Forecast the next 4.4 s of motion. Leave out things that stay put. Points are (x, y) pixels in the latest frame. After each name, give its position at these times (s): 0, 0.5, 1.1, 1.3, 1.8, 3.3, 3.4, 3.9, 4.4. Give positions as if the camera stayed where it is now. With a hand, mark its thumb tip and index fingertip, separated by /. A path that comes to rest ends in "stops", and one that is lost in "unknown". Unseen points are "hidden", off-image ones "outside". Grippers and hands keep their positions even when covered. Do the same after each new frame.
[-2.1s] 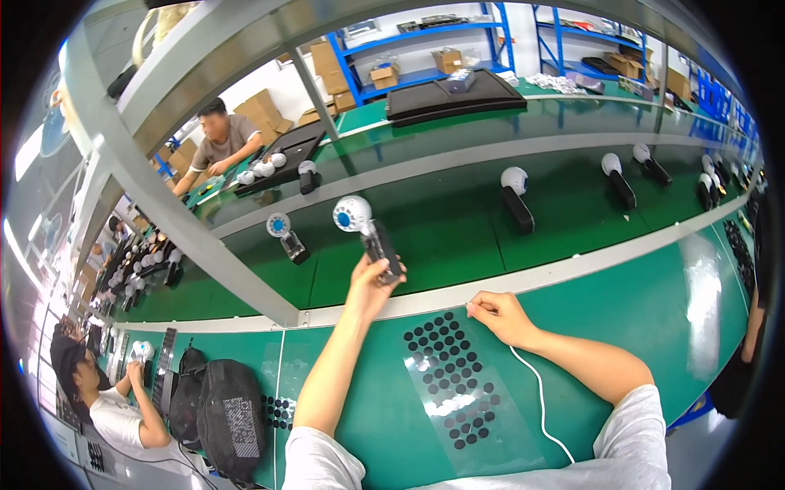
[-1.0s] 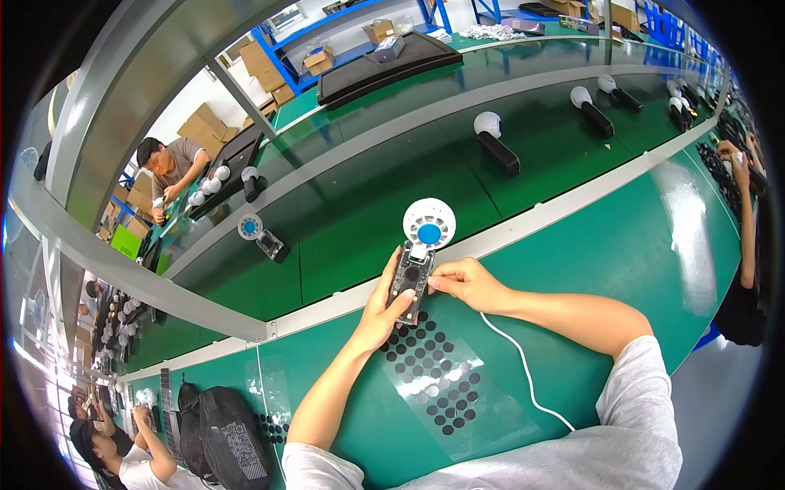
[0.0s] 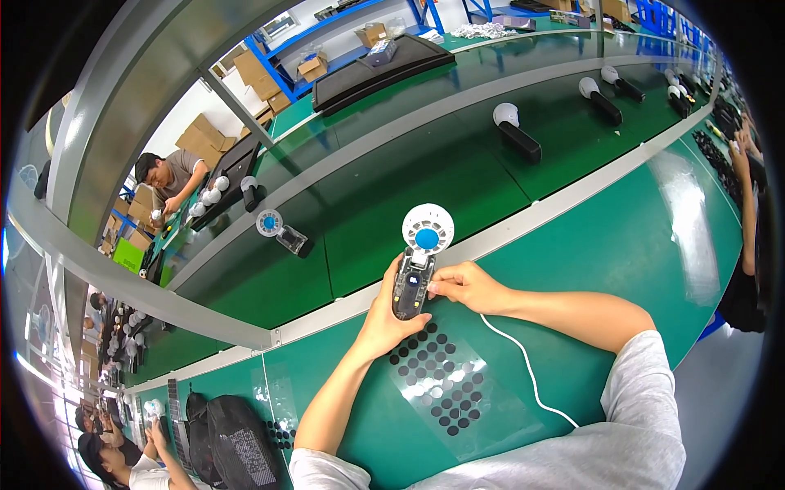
handheld fan with white head and black handle: (418, 258) (452, 228) (489, 154) stops
handheld fan with white head and black handle: (282, 233) (282, 233) (282, 233) (327, 209) (336, 221) (335, 300) (328, 305) (299, 257) (307, 268)
left hand: (426, 320)/(406, 257) (420, 281)/(406, 235) (400, 197)/(379, 182) (345, 218)/(331, 213) (329, 254)/(320, 250) (424, 310)/(407, 263) (424, 310)/(405, 259) (364, 261)/(339, 243) (372, 265)/(353, 244)
right hand: (434, 286)/(437, 298) (434, 267)/(440, 279) (423, 290)/(426, 293) (426, 287)/(429, 290) (424, 286)/(428, 291) (437, 288)/(440, 301) (436, 286)/(439, 299) (432, 293)/(436, 302) (430, 295)/(435, 302)

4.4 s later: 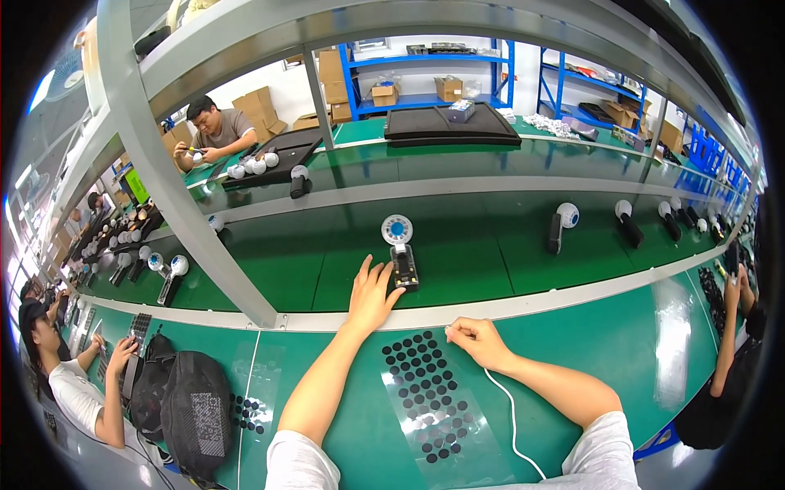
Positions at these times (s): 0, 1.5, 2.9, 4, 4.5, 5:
handheld fan with white head and black handle: (217, 227) (217, 227) (217, 227) (264, 229) (253, 326) (374, 337)
white charging cable: (513, 412) (513, 394) (502, 372) stops
left hand: (399, 290)/(390, 264) (402, 289)/(394, 270) (390, 333)/(387, 312) (337, 414)/(335, 411) (328, 417)/(327, 390) (387, 379)/(375, 340)
right hand: (451, 333)/(452, 341) (447, 345)/(450, 345) (453, 325)/(454, 318) (284, 241)/(284, 226) (368, 336)/(361, 307) (419, 399)/(402, 352)

